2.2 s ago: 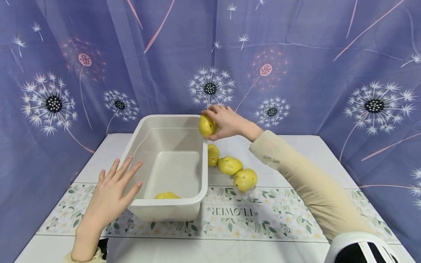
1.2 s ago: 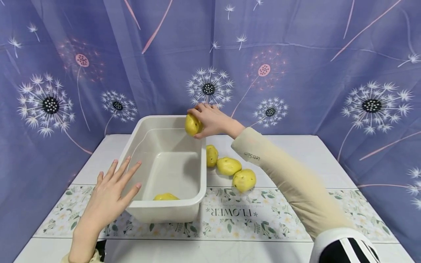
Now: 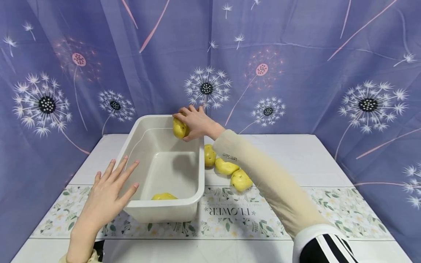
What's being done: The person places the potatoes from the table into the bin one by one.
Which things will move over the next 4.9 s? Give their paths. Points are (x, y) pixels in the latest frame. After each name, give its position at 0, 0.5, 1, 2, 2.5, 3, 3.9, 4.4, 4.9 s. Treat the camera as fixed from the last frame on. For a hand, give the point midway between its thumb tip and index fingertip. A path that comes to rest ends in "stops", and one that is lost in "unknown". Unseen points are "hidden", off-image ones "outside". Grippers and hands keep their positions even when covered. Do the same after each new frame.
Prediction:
yellow potato: (181, 128) (179, 128) (180, 129) (190, 159) stops
right hand: (180, 128) (179, 129) (180, 129) (185, 127) (191, 129) (195, 130) (205, 135) (213, 139) (219, 143)

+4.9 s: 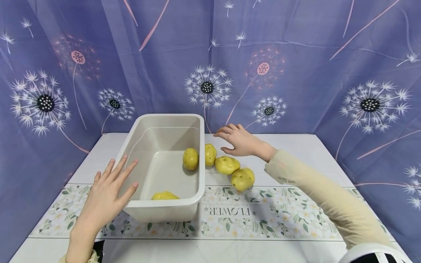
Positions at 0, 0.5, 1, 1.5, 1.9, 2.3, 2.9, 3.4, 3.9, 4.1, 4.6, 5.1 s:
right hand: (220, 143) (224, 148) (225, 153) (225, 155) (225, 158) (225, 159) (224, 161) (223, 165) stops

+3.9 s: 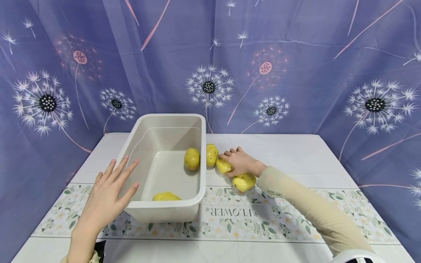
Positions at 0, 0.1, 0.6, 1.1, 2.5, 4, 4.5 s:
yellow potato: (228, 165) (228, 165) (228, 165) (227, 166) (229, 162) (231, 157) (231, 153)
right hand: (224, 167) (224, 167) (224, 167) (225, 167) (226, 164) (228, 158) (228, 154)

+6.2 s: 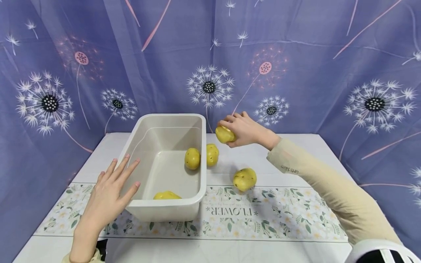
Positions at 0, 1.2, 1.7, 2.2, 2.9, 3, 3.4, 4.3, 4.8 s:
yellow potato: (227, 134) (214, 131) (209, 130) (203, 129) (199, 129) (198, 129) (195, 129) (188, 128) (184, 128)
right hand: (225, 136) (212, 132) (206, 131) (200, 131) (196, 130) (195, 130) (192, 130) (186, 130) (181, 129)

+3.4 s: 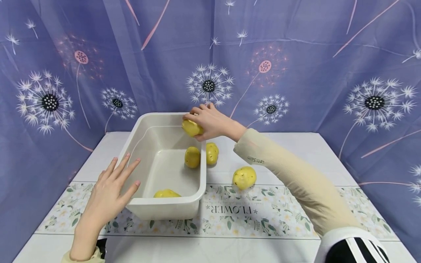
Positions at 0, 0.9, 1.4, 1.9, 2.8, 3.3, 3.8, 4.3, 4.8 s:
yellow potato: (194, 127) (188, 127) (183, 127) (181, 127) (180, 142) (170, 166) stops
right hand: (192, 129) (185, 128) (181, 128) (179, 128) (179, 127) (184, 127) (189, 128) (192, 130) (196, 132)

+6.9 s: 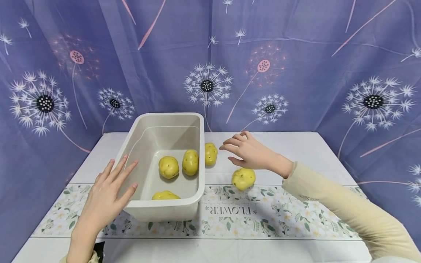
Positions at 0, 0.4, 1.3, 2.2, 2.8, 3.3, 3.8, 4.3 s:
right hand: (226, 154) (230, 157) (234, 168) (237, 180) (240, 184) stops

